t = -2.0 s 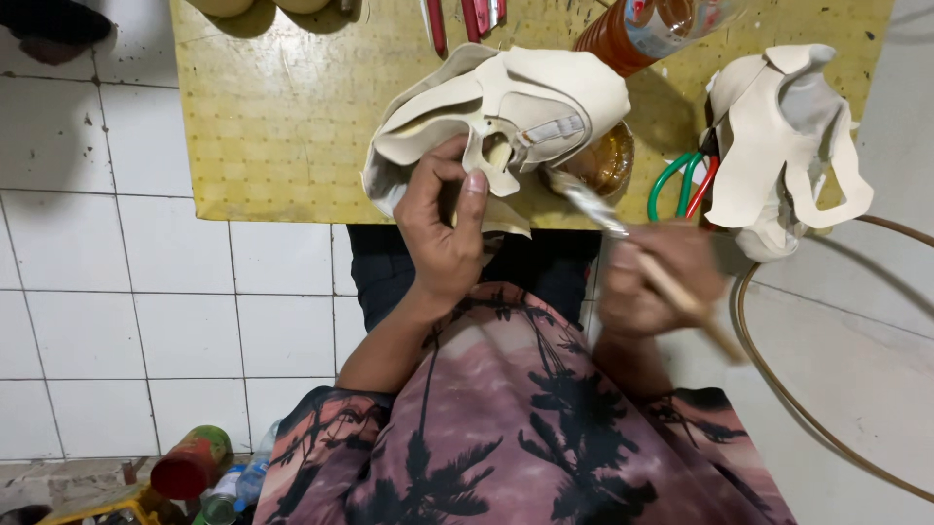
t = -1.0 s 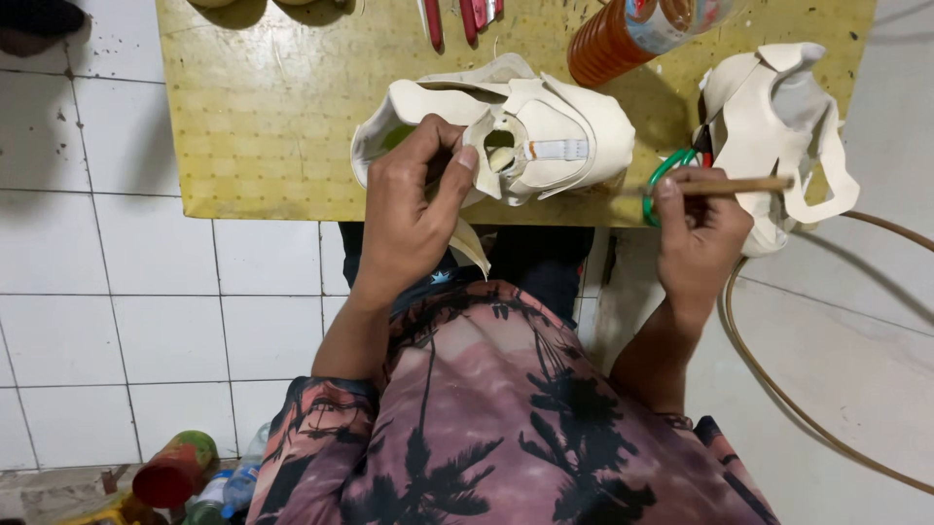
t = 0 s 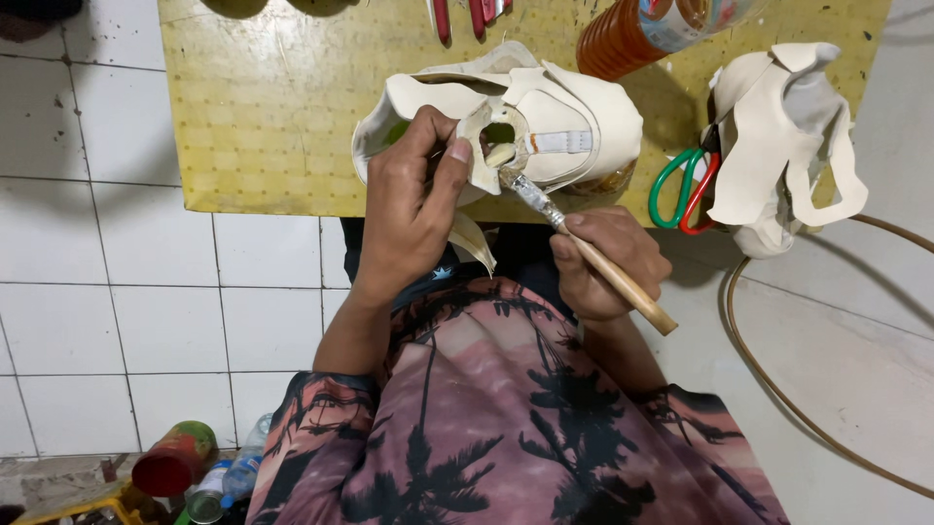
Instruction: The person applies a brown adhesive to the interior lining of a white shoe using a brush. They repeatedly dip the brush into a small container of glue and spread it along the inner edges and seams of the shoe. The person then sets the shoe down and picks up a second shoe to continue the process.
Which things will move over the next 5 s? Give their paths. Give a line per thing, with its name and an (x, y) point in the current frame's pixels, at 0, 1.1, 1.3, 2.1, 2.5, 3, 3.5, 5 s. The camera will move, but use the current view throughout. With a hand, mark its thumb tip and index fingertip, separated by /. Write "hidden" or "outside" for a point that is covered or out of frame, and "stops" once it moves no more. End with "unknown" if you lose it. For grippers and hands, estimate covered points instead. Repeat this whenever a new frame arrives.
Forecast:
wooden-handled glue brush: (588, 251) (602, 251) (606, 261) (585, 247) (589, 247) (607, 238) (595, 234) (601, 257)
left hand: (458, 148)/(465, 171) (471, 151)/(477, 174) (473, 154)/(478, 177) (485, 158)/(490, 180) (499, 170)/(499, 188) (500, 177)/(500, 190) (500, 178)/(501, 198) (489, 175)/(492, 192)
right hand: (553, 244)/(570, 238) (564, 234)/(579, 228) (567, 242)/(583, 239) (556, 228)/(565, 229) (557, 222)/(564, 229) (571, 214)/(582, 216) (558, 218)/(566, 213) (561, 240)/(570, 240)

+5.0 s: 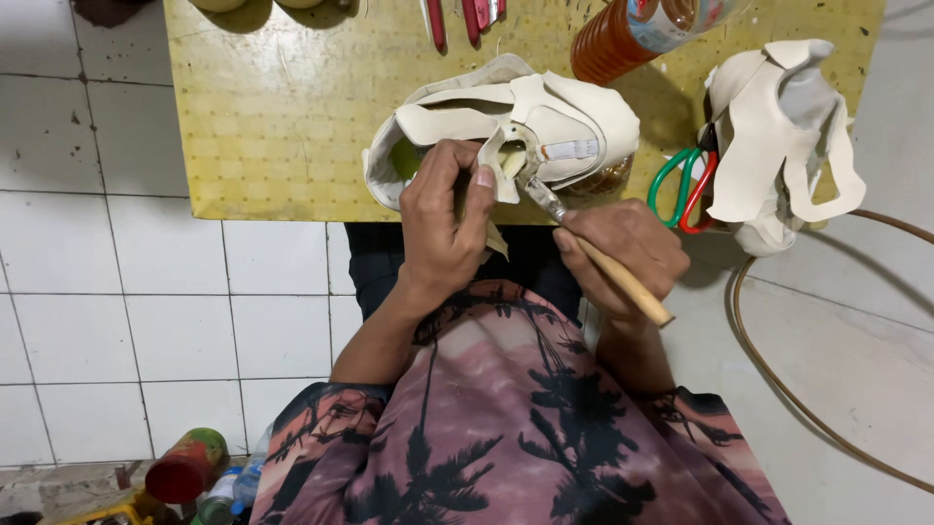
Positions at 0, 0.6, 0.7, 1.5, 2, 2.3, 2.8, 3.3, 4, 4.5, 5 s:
white shoe upper: (505, 136) (467, 126) (451, 125) (406, 122) (423, 122) (426, 118) (452, 123) stops
wooden-handled glue brush: (595, 251) (687, 183) (655, 179) (658, 206) (692, 211) (718, 217) (589, 221) (554, 200) (551, 193) (555, 200) (559, 198)
left hand: (482, 172)/(486, 189) (405, 190)/(427, 193) (396, 198)/(413, 201) (352, 191)/(372, 184) (384, 194)/(405, 189) (396, 195)/(423, 180) (421, 195)/(435, 202) (419, 199)/(432, 206) (417, 201)/(434, 203) (420, 199)/(435, 201) (416, 201)/(435, 209)
right hand: (555, 235)/(564, 235) (658, 168)/(660, 171) (629, 170)/(628, 173) (632, 192)/(635, 197) (677, 197)/(675, 201) (704, 202)/(696, 214) (567, 224)/(574, 210) (524, 206)/(535, 190) (524, 192)/(530, 182) (523, 198)/(530, 191) (524, 201)/(534, 190)

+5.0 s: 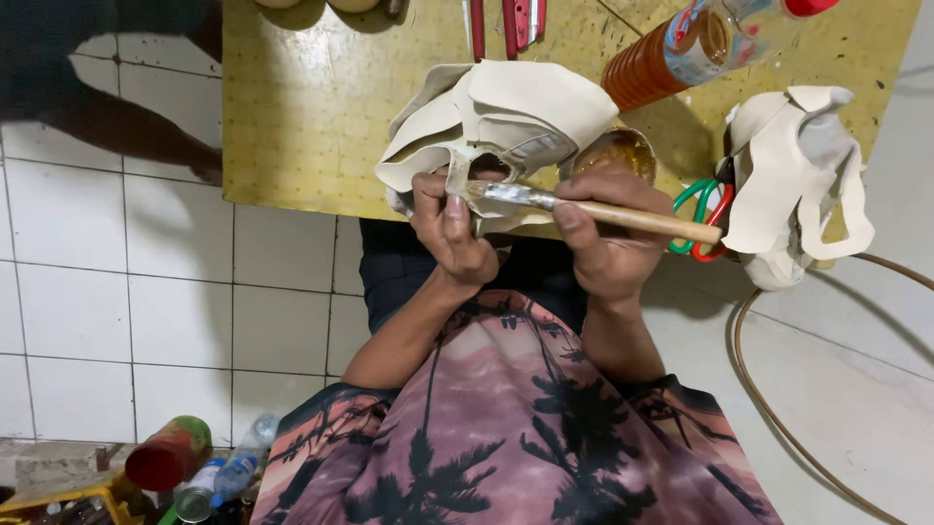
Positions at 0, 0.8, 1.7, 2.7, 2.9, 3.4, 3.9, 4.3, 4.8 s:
white shoe upper: (492, 137) (494, 141) (493, 141) (503, 143) (514, 156) (512, 158) (528, 167) stops
wooden-handled glue brush: (591, 211) (588, 204) (603, 227) (668, 189) (725, 194) (754, 226) (638, 251) (653, 251) (682, 261)
left hand: (453, 202)/(468, 211) (449, 208)/(465, 214) (453, 205)/(469, 211) (437, 172)/(440, 182) (451, 179)/(452, 192) (450, 181)/(454, 193) (479, 197)/(495, 210) (477, 198)/(490, 207) (474, 198)/(478, 216)
right hand: (557, 211)/(566, 202) (555, 205)/(563, 196) (548, 223)/(561, 222) (643, 185)/(647, 182) (691, 186)/(684, 195) (764, 228)/(730, 234) (582, 239)/(601, 227) (591, 230)/(604, 235) (638, 236)/(643, 250)

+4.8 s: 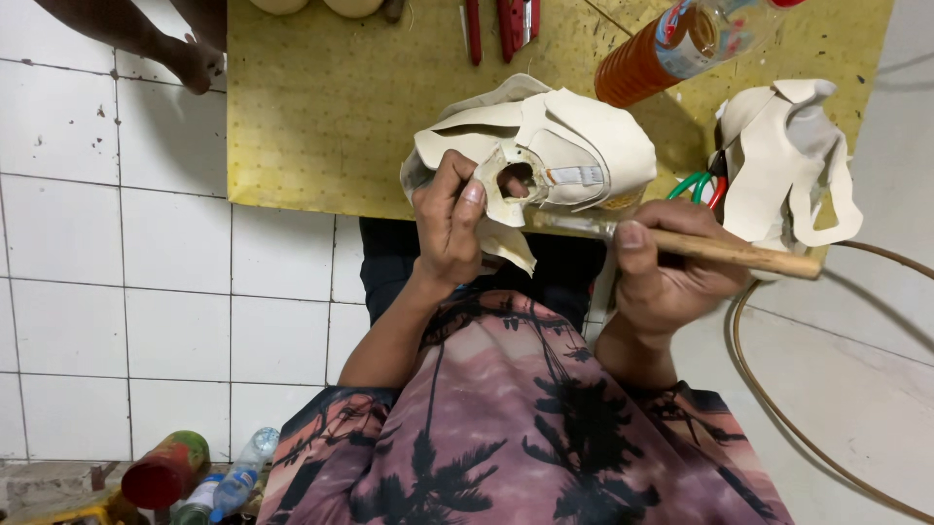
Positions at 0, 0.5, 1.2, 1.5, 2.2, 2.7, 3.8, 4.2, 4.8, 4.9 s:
wooden-handled glue brush: (677, 244) (659, 239) (641, 249) (651, 253) (641, 253) (648, 251) (611, 237) (608, 238) (625, 248) (612, 245)
left hand: (474, 190)/(478, 209) (475, 214)/(490, 216) (476, 221)/(492, 216) (476, 219)/(494, 217) (487, 220)/(502, 214) (487, 219)/(502, 213) (472, 227)/(485, 224) stops
right hand: (633, 221)/(639, 236) (617, 221)/(621, 233) (595, 239)/(607, 243) (603, 238)/(614, 247) (592, 244)/(600, 242) (600, 239)/(607, 247) (574, 230)/(585, 224) (575, 230)/(586, 224) (585, 238)/(596, 234) (572, 236)/(580, 234)

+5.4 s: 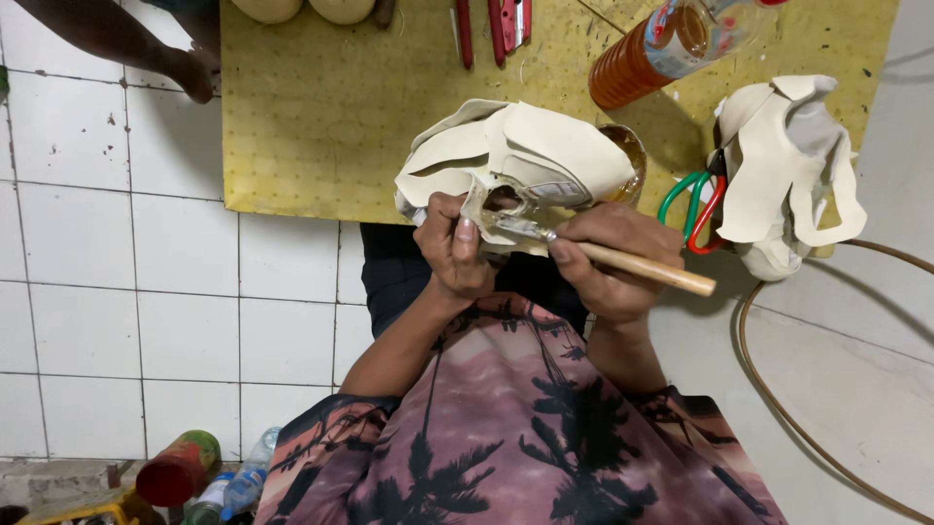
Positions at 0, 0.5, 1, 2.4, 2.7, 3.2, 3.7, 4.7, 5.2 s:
white shoe upper: (512, 166) (514, 168) (514, 167) (498, 153) (498, 153) (503, 151) (530, 140) stops
wooden-handled glue brush: (601, 255) (619, 254) (613, 265) (613, 265) (606, 265) (600, 276) (613, 256) (608, 249) (606, 248)
left hand: (464, 224)/(485, 226) (466, 226)/(481, 225) (466, 229)/(487, 228) (449, 201)/(469, 206) (450, 204)/(471, 206) (455, 206)/(473, 211) (482, 195)/(498, 202) (492, 204)/(505, 208) (490, 203)/(503, 207)
right hand: (550, 246)/(563, 245) (572, 246)/(586, 245) (563, 260)/(577, 255) (575, 257)/(585, 255) (566, 255)/(576, 255) (569, 261)/(577, 263) (584, 230)/(595, 232) (579, 228)/(583, 229) (573, 226)/(579, 227)

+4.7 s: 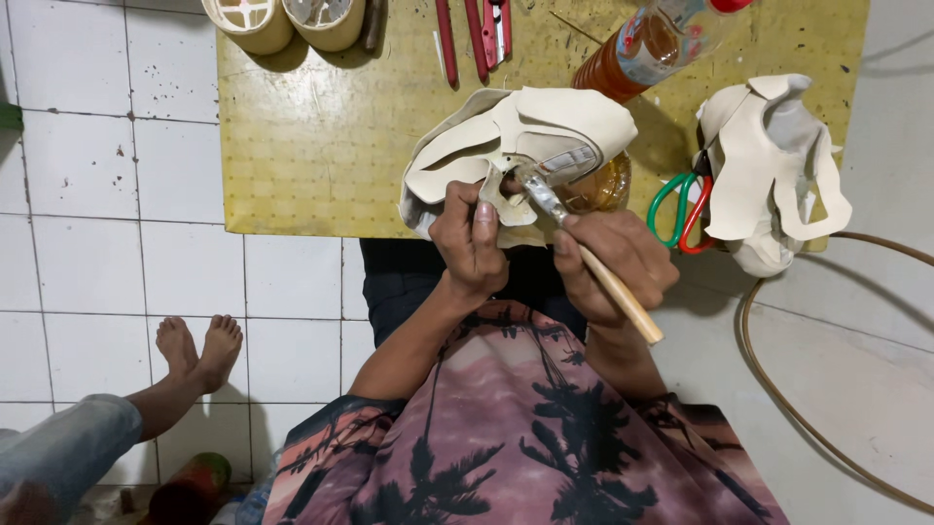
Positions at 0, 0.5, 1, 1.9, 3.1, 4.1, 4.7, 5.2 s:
white shoe upper: (515, 156) (514, 157) (516, 158) (517, 155) (504, 153) (540, 149) (691, 262) outside
wooden-handled glue brush: (587, 255) (584, 255) (578, 252) (603, 264) (612, 251) (647, 211) (674, 215) (703, 220)
left hand: (477, 218)/(491, 221) (475, 216)/(489, 219) (480, 217)/(492, 220) (478, 210)/(495, 212) (459, 200)/(479, 208) (493, 150)/(497, 168) (730, 260)/(714, 269) outside
right hand: (557, 237)/(562, 237) (551, 235)/(558, 235) (541, 234)/(549, 232) (569, 236)/(574, 238) (572, 247)/(574, 239) (623, 214)/(654, 191) (794, 324)/(737, 250) outside

